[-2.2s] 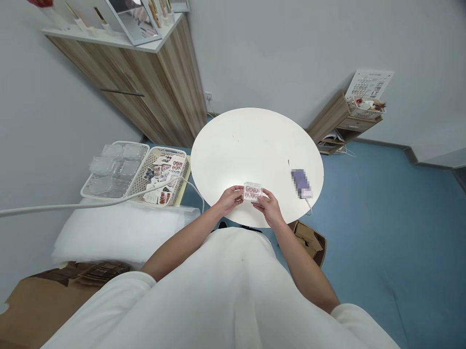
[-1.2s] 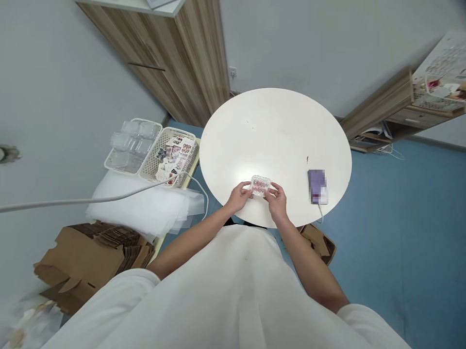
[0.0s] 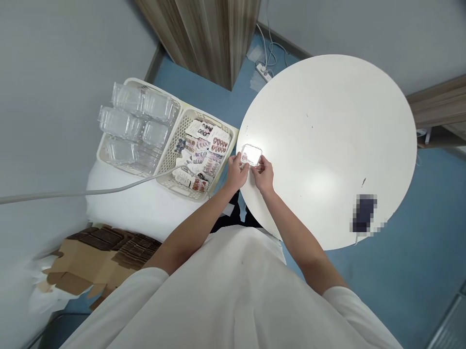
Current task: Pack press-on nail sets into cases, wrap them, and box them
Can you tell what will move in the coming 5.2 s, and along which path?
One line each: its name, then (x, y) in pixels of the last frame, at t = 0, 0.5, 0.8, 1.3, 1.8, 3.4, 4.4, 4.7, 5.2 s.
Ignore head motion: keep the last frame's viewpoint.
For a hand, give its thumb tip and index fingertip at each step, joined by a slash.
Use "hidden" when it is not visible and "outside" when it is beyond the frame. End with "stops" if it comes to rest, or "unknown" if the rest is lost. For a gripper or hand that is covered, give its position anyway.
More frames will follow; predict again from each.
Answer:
white foam wrapping sheet: hidden hidden hidden (145, 210) (133, 206) (257, 201) (296, 188) (294, 186) (293, 181)
left hand: (248, 164)/(242, 152) (247, 179)/(237, 166) (231, 218)/(228, 209) (176, 226)/(171, 219) (175, 221)/(173, 211) (243, 205)/(228, 192) (283, 220)/(286, 208) (284, 214)/(288, 201) (285, 208)/(289, 195)
right hand: (252, 167)/(259, 155) (251, 183)/(265, 164) (242, 212)/(244, 193) (195, 229)/(189, 218) (178, 214)/(175, 200) (283, 210)/(284, 194) (302, 228)/(306, 214) (303, 222)/(307, 209) (308, 219)/(311, 206)

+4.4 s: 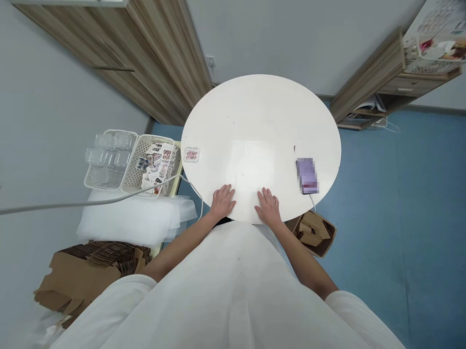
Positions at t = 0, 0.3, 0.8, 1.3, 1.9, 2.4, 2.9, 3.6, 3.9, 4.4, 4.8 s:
clear plastic case of press-on nails: (191, 154) (191, 154) (191, 154) (191, 154) (190, 155) (223, 167) (252, 183) (248, 190) stops
left hand: (235, 202)/(237, 191) (235, 196)/(238, 185) (236, 191)/(238, 179) (205, 177)/(199, 166) (190, 166)/(191, 157) (218, 178)/(222, 168) (243, 192)/(247, 183) (242, 208)/(244, 198) (234, 202)/(239, 202) (234, 194)/(237, 189) (235, 192)/(238, 187)
right hand: (258, 206)/(258, 192) (258, 200)/(260, 188) (261, 196)/(262, 184) (230, 185)/(234, 171) (194, 168)/(199, 157) (230, 183)/(234, 170) (259, 199)/(258, 185) (256, 202)/(252, 203) (252, 205)/(251, 206) (261, 201)/(259, 203) (260, 198)/(260, 199)

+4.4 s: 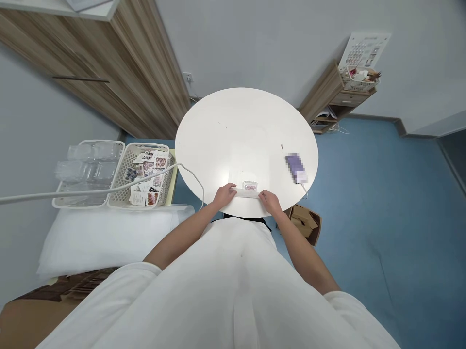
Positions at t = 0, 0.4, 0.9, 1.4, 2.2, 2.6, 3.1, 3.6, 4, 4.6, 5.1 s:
left hand: (236, 192)/(237, 188) (236, 191)/(237, 186) (239, 197)/(246, 193) (244, 200)/(245, 194) (243, 183)/(243, 179) (239, 181)/(238, 183) (240, 183)/(245, 179) (243, 198)/(245, 190) (236, 184)/(235, 184) (230, 184)/(227, 184) (244, 191)/(248, 184)
right hand: (261, 195)/(259, 198) (259, 193)/(259, 195) (255, 196)/(252, 194) (248, 200)/(250, 195) (253, 182)/(253, 179) (259, 181)/(255, 183) (260, 187)/(254, 184) (252, 199)/(251, 192) (256, 184)/(256, 183) (259, 181)/(258, 182) (258, 185)/(266, 179)

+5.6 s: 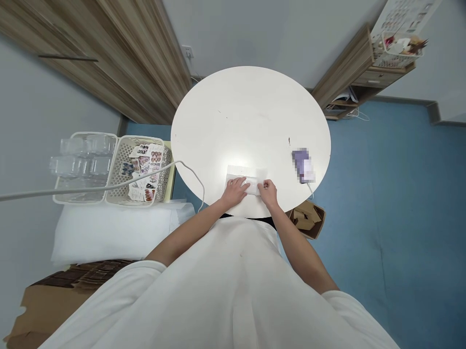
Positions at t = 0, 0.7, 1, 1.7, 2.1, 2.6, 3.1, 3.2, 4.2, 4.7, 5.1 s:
white foam wrapping sheet: (248, 181) (243, 181) (237, 181) (243, 182) (244, 180) (243, 181) (246, 182) (247, 182) (251, 178) (246, 178) (214, 167)
left hand: (245, 193)/(250, 186) (244, 201)/(251, 192) (233, 195)/(224, 182) (239, 192)/(239, 191) (245, 195)/(245, 193) (241, 193)/(242, 189) (248, 195)/(247, 185) (250, 196)/(249, 186) (247, 181)/(243, 177) (240, 183)/(238, 179) (208, 175)/(208, 173)
right hand: (259, 185)/(260, 186) (251, 194)/(252, 178) (246, 195)/(248, 179) (242, 197)/(244, 182) (246, 193)/(243, 180) (244, 189)/(243, 180) (250, 199)/(245, 184) (252, 198)/(247, 184) (256, 184)/(255, 176) (253, 187)/(250, 178) (222, 178)/(219, 171)

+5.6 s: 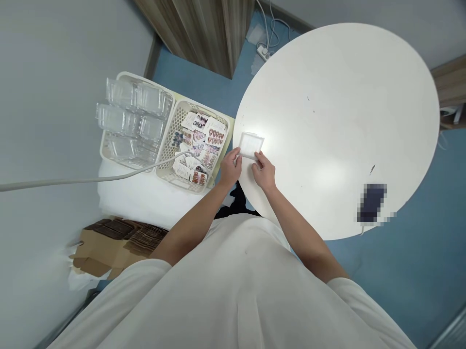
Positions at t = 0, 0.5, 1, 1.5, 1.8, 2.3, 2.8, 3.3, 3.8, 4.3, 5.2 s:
brown cardboard mailer box: (108, 252) (108, 252) (108, 252) (108, 252) (108, 252) (128, 251) (116, 256) (118, 262) (150, 247) (239, 211) (310, 189)
left hand: (241, 156)/(241, 149) (244, 161)/(239, 147) (244, 195)/(237, 181) (216, 231)/(213, 220) (168, 258)/(160, 251) (161, 264)/(156, 258) (149, 269)/(154, 262) (152, 280)/(156, 270) (158, 277)/(134, 282) (210, 244)/(211, 238) (280, 195)/(275, 182)
right hand: (255, 165)/(255, 153) (253, 169)/(258, 152) (269, 198)/(274, 178) (234, 220)/(232, 203) (181, 245)/(175, 227) (152, 241)/(149, 237) (161, 271)/(159, 261) (137, 280)/(124, 253) (186, 241)/(179, 227) (285, 227)/(285, 207) (324, 212)/(330, 201)

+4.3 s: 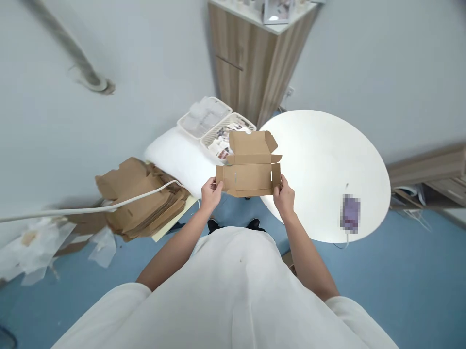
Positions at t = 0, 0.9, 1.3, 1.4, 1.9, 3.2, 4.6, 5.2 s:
brown cardboard mailer box: (250, 166) (302, 182) (302, 182) (303, 181) (301, 181) (296, 184) (290, 186) (291, 187)
left hand: (222, 183)/(222, 183) (278, 181)/(276, 173) (280, 199)/(282, 198) (278, 195)/(280, 199) (283, 198)/(292, 189) (272, 196)/(273, 172) (269, 186)/(272, 181) (271, 202)/(282, 178)
right hand: (280, 187)/(281, 174) (312, 206)/(318, 202) (321, 211)/(322, 205) (322, 211)/(323, 205) (326, 182)/(323, 183) (287, 209)/(301, 189) unknown

